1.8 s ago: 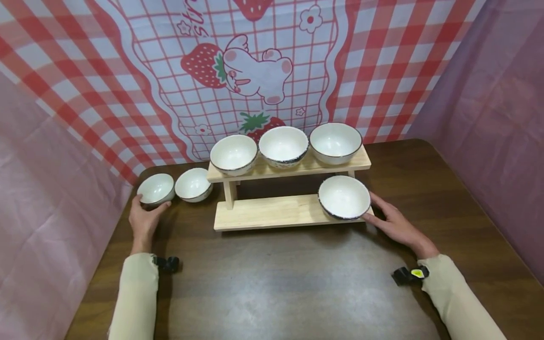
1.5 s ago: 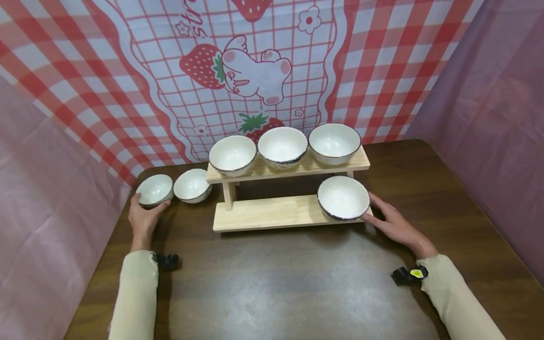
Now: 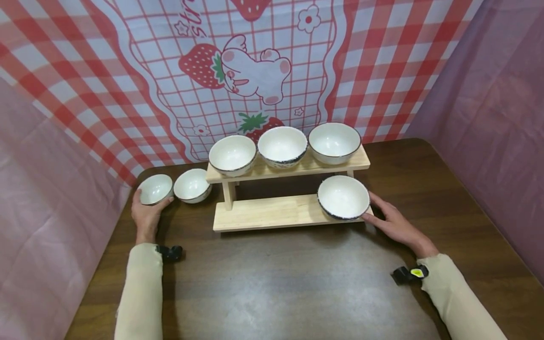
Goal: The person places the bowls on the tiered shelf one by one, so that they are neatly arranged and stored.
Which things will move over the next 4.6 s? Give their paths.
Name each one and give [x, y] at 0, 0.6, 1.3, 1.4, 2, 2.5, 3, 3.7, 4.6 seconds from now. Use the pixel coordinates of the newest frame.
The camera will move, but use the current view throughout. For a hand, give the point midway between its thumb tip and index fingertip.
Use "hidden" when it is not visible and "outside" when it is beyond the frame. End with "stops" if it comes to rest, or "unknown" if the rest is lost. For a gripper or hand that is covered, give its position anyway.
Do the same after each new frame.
pale greenish-white bowl with dark rim: [156, 190] [151, 190] [146, 197] [146, 197] [145, 202] [149, 207] [158, 210] [177, 215] [206, 215]
left hand: [162, 193] [158, 193] [152, 199] [151, 200] [152, 203] [154, 209] [163, 212] [183, 217] [211, 218]

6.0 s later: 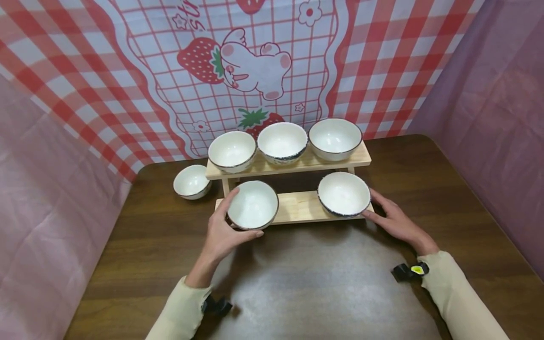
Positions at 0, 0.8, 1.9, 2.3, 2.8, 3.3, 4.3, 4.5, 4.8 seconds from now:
pale greenish-white bowl with dark rim: [252, 206] [274, 202] [287, 201] [290, 199] stops
left hand: [256, 208] [277, 204] [289, 202] [292, 201] [294, 200] [295, 200] [262, 199] [254, 201] [244, 203]

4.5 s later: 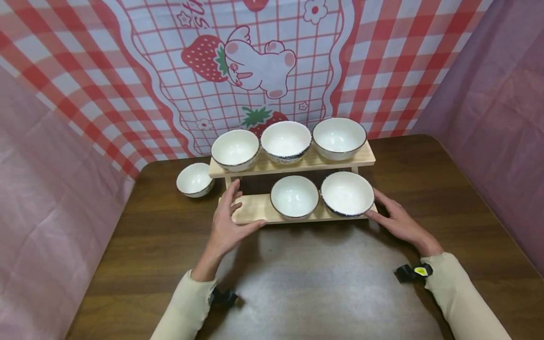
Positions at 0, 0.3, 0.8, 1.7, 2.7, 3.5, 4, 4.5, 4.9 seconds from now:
left hand: [257, 200] [247, 202] [223, 201] [197, 195] [198, 191] [201, 189] [202, 187] stops

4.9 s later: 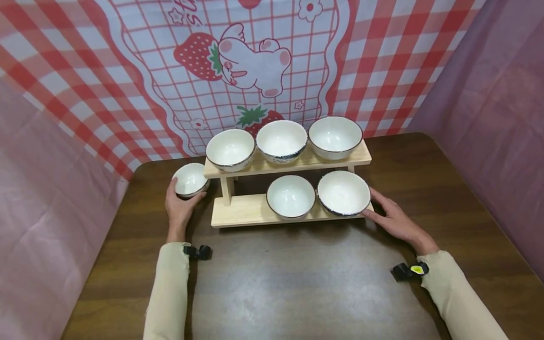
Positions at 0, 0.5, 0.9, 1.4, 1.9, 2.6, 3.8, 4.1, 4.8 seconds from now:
cream-white bowl with dark rim: [191, 180] [191, 182] [188, 182] [182, 187] [178, 190] [175, 196] [190, 204] [200, 205] [216, 205]
left hand: [196, 185] [195, 186] [195, 186] [188, 191] [183, 194] [180, 202] [195, 209] [204, 210] [219, 210]

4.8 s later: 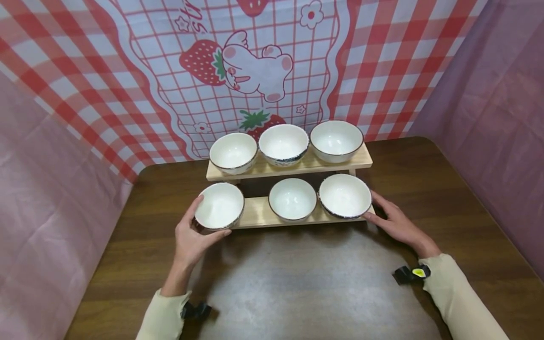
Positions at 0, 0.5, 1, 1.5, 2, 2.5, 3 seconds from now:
cream-white bowl with dark rim: [219, 207] [232, 206] [239, 204] [242, 204] stops
left hand: [221, 211] [233, 210] [242, 208] stops

